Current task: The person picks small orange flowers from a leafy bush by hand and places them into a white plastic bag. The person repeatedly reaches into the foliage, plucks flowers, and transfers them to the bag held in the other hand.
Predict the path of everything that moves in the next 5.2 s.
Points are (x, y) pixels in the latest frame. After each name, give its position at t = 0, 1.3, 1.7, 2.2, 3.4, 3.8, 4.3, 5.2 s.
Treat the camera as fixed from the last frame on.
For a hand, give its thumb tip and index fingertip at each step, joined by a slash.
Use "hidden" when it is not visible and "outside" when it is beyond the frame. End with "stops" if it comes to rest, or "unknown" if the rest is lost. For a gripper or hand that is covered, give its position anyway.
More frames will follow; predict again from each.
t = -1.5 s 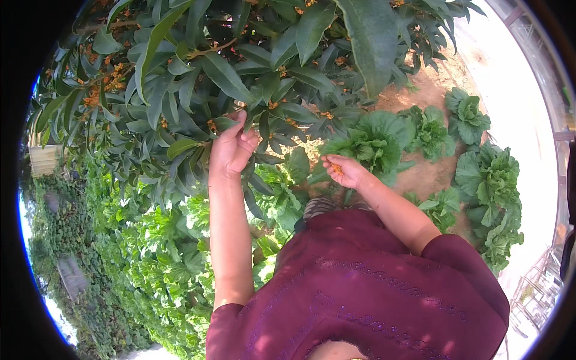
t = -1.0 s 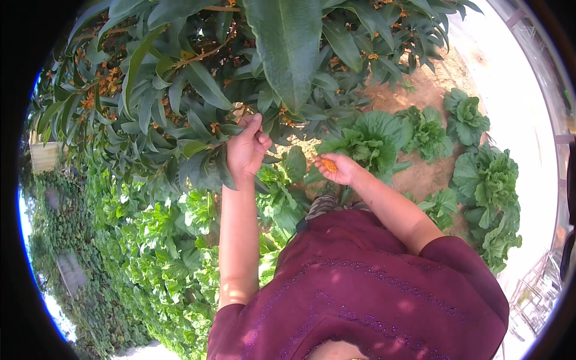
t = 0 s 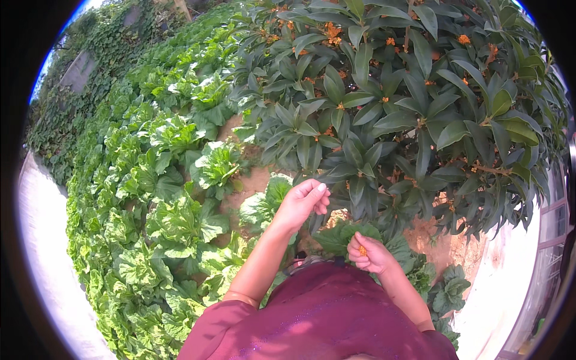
handful of small orange flowers: (363, 250) (329, 177) hidden hidden hidden hidden hidden hidden
left hand: (322, 186)/(326, 194) (288, 169)/(294, 172) (291, 188)/(296, 192) (303, 185)/(308, 188) (331, 152)/(339, 153) (328, 157)/(337, 158) (320, 165)/(329, 166) (309, 173)/(319, 174)
right hand: (359, 231)/(359, 246) (319, 157)/(319, 167) (308, 159)/(302, 167) (409, 97)/(396, 91) (297, 205)/(299, 219) (307, 212)/(302, 223) (304, 204)/(301, 215) (303, 193)/(295, 202)

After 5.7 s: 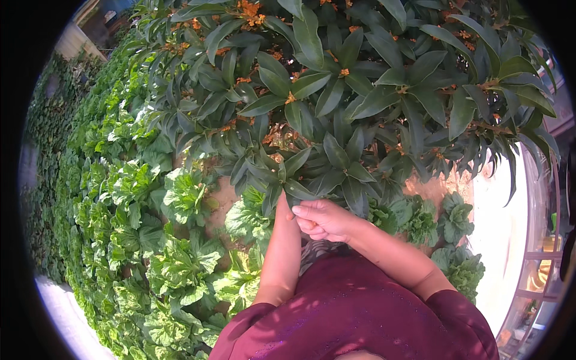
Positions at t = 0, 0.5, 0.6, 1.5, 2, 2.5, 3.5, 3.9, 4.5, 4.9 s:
handful of small orange flowers: hidden hidden hidden (283, 236) (270, 234) (259, 231) (252, 240) (256, 242) (261, 245) (254, 247)
left hand: (281, 172)/(292, 168) (284, 158)/(295, 154) (278, 162)/(289, 159) (267, 222)/(271, 208) (265, 213)/(273, 206) (245, 215)/(253, 224) (243, 225)/(248, 233) (247, 226)/(252, 236) (251, 228)/(257, 238) (245, 233)/(250, 241)
right hand: (297, 207)/(293, 219) (302, 201)/(296, 211) (302, 197)/(297, 206) (293, 210)/(270, 205) (271, 242)/(253, 230) (279, 42)/(272, 42) outside (279, 22)/(272, 26) (266, 15)/(260, 14) (259, 16)/(253, 16)

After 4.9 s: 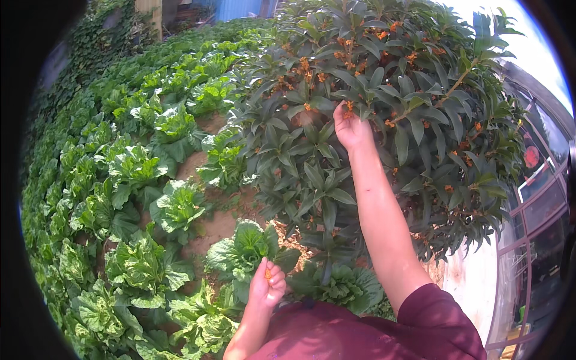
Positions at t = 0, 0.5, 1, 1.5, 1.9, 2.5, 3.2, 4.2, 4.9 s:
right hand: (354, 102)/(350, 99) (354, 109)/(352, 106) (359, 93)/(353, 94) (353, 72)/(362, 83) (413, 85)/(410, 80) (410, 70)/(404, 63) (404, 62)/(396, 56) (400, 70)/(395, 65) (419, 81)/(416, 77)

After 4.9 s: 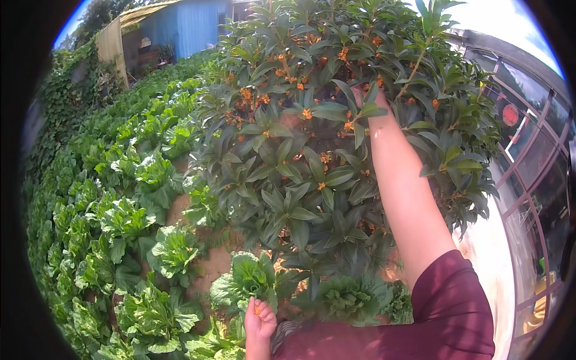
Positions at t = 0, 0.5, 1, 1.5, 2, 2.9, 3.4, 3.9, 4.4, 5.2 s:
handful of small orange flowers: (258, 310) (257, 315) (266, 309) (263, 304) (263, 301) (259, 304) (261, 303) (260, 305) (264, 301) (293, 286)
left hand: (249, 299)/(254, 305) (249, 305)/(254, 311) (258, 297)/(262, 304) (257, 292)/(261, 298) (256, 289)/(260, 295) (253, 292)/(257, 298) (254, 292)/(258, 298) (252, 293)/(256, 300) (258, 290)/(262, 296) (277, 274)/(285, 267)
right hand: (366, 78)/(362, 76) (359, 88)/(356, 86) (363, 93)/(360, 91) (358, 93)/(355, 94) (371, 85)/(366, 80) (362, 88)/(360, 91) (372, 83)/(368, 78) (377, 72)/(372, 71) (347, 94)/(347, 98) (308, 269)/(287, 271)

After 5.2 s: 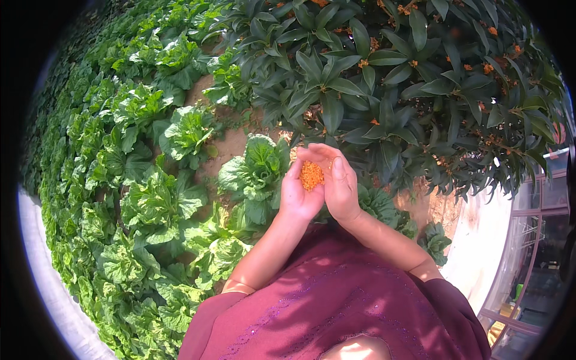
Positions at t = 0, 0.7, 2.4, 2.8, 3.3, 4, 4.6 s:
handful of small orange flowers: (311, 175) (305, 180) (321, 183) (324, 182) (316, 182) (315, 189) (315, 193)
small cluster of orange flowers: (492, 31) (492, 31) (468, 62) (475, 54) (465, 54) (444, 54) (435, 61)
left hand: (296, 157)/(308, 150) (301, 157)/(307, 164) (322, 164)/(326, 172) (326, 163)/(329, 171) (317, 163)/(320, 171) (317, 168)/(321, 178) (318, 173)/(319, 182)
right hand: (338, 155)/(311, 152) (481, 75)/(465, 61) (480, 66)/(474, 63) (482, 59)/(477, 54) (509, 52)/(498, 44) (453, 53)/(449, 50) (451, 62)/(442, 56)

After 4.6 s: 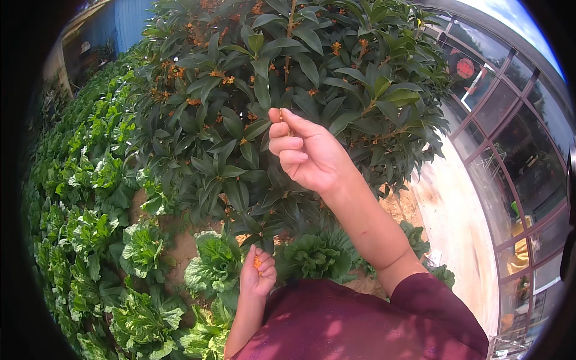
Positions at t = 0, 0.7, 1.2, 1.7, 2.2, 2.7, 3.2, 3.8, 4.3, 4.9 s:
handful of small orange flowers: (257, 263) (266, 261) (264, 258) (264, 255) (263, 259) (262, 263) (266, 269) (258, 281) (270, 271) (273, 267)
small cluster of orange flowers: (282, 116) hidden hidden hidden hidden hidden hidden hidden hidden (287, 100)
right hand: (289, 112)/(276, 115) (312, 61)/(306, 58) (325, 66)/(322, 69) (315, 59)/(309, 57) (314, 55)/(307, 57) (329, 65)/(325, 71) (324, 61)/(317, 64) (315, 58)/(313, 60) (329, 86)/(327, 89) (283, 88)/(278, 88)

